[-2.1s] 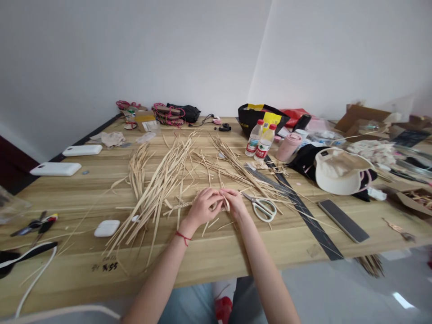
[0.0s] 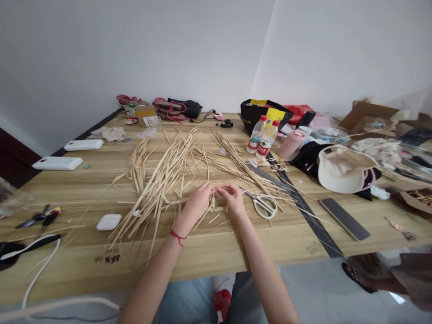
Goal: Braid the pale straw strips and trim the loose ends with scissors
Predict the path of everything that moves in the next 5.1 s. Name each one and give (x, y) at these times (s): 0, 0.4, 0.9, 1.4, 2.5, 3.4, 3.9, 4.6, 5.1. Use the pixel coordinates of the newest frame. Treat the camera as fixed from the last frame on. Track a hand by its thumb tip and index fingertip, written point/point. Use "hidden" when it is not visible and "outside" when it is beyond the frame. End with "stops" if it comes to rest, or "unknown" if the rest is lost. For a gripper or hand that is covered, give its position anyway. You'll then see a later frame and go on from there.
left hand: (211, 191)/(215, 194) (214, 191)/(216, 193) (216, 190)/(216, 192) (218, 193)/(219, 190) (221, 191)/(225, 191) (220, 197)/(219, 198) (219, 199)/(218, 196) (211, 190)/(208, 191) (191, 171)/(198, 165)

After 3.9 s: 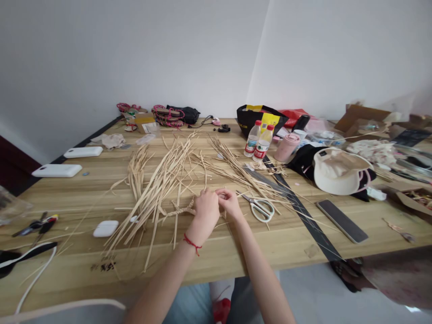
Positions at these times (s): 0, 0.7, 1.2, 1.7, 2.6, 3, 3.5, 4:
left hand: (216, 203)/(215, 200) (207, 194)/(205, 196) (188, 176)/(194, 170) (185, 177)/(188, 170) (213, 200)/(213, 200) stops

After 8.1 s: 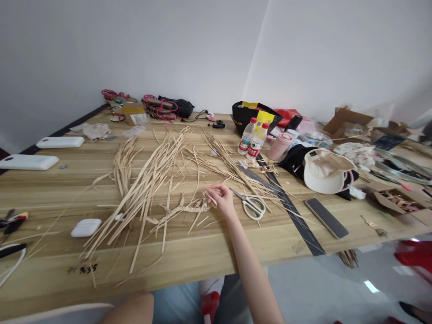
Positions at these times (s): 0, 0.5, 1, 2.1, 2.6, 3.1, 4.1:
pale straw braid with loose strands: (193, 208) (193, 208) (200, 209) (186, 210) (196, 212) (187, 206) (197, 194)
right hand: (208, 191)/(211, 189) (208, 192)/(211, 190) (209, 192)/(212, 192) (207, 198)/(210, 194) (206, 197)/(208, 194) (208, 195)/(210, 193) (205, 196)/(203, 196)

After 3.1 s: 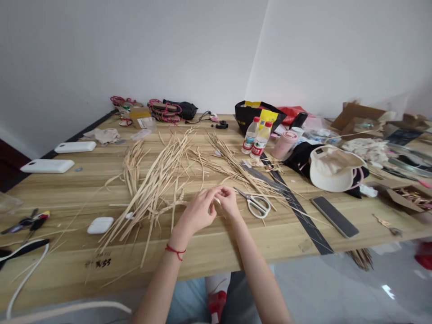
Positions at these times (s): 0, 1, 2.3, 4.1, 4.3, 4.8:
pale straw braid with loose strands: (192, 204) (201, 193) stops
left hand: (211, 206)/(224, 190) (196, 190)/(191, 190) (215, 209)/(209, 208) unknown

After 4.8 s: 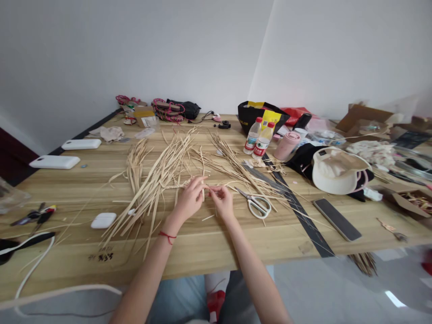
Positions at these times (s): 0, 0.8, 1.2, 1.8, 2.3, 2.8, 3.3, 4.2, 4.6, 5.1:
pale straw braid with loose strands: (204, 192) (204, 192) (203, 191) (202, 192) (204, 193) (203, 193) (202, 195) (202, 196) (199, 203) (196, 208)

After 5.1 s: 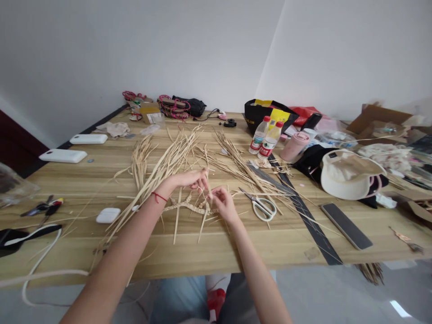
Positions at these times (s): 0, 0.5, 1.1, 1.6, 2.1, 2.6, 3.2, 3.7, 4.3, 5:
pale straw braid with loose strands: (200, 208) (202, 190) (204, 187) (204, 188) (203, 188) (202, 192) (200, 188) (201, 181) (197, 187) (195, 188)
left hand: (211, 175)/(208, 189) (210, 199)/(212, 195) (208, 195)/(208, 191) (208, 199)/(207, 195) (208, 198)/(210, 193) (205, 198)/(208, 193) (208, 202)/(211, 199) (210, 197)/(209, 197) (212, 197)/(213, 195) (213, 200)/(214, 197)
right hand: (211, 195)/(211, 195) (216, 193)/(218, 193) (212, 198)/(211, 196) (216, 196)/(214, 196) (215, 193)/(216, 192) (223, 188)/(214, 189) (212, 194)/(210, 193) (212, 193)/(210, 193) stops

